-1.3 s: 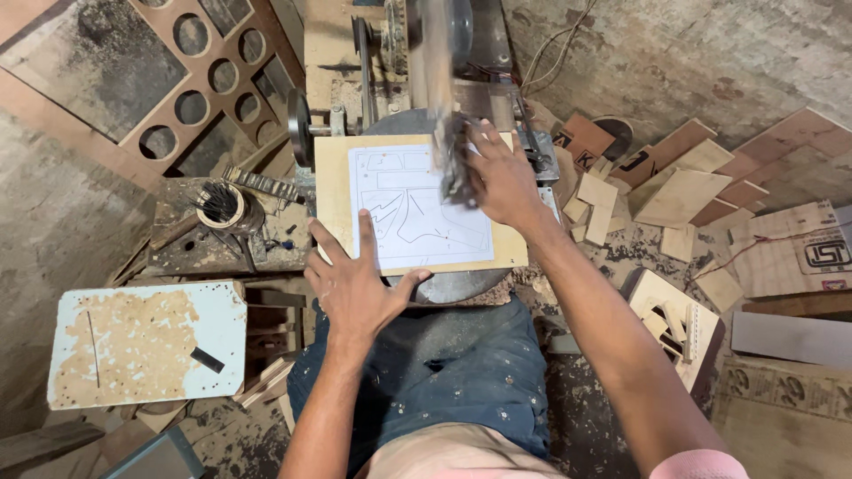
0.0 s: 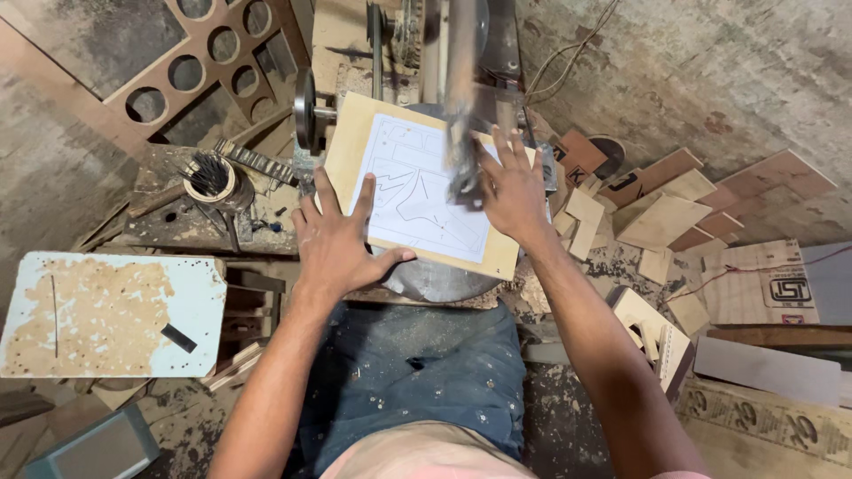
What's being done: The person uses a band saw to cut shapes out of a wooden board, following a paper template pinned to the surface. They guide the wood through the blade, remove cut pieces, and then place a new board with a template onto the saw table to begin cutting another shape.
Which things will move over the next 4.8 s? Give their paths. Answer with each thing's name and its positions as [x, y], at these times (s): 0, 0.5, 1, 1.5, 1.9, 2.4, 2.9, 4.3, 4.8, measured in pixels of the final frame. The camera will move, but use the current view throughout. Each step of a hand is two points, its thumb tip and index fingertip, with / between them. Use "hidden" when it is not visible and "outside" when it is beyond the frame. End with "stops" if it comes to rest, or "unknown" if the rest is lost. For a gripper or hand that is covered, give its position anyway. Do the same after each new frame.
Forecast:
wooden board with paper template: [426, 185] [430, 183] [437, 182] [445, 183] [438, 184] [440, 185] [442, 180] [435, 170] [435, 165]
left hand: [412, 254]/[367, 178] [403, 245]/[373, 161] [396, 238]/[383, 150] [391, 225]/[391, 138] [455, 301]/[408, 215] [453, 303]/[404, 213] [443, 302]/[400, 206] [437, 296]/[396, 200] [434, 288]/[396, 194]
right hand: [485, 182]/[483, 156] [484, 194]/[482, 164] [484, 202]/[486, 168] [481, 223]/[490, 189] [477, 225]/[489, 184] [471, 227]/[487, 184] [466, 226]/[485, 186] [459, 220]/[479, 181] [460, 216]/[479, 177]

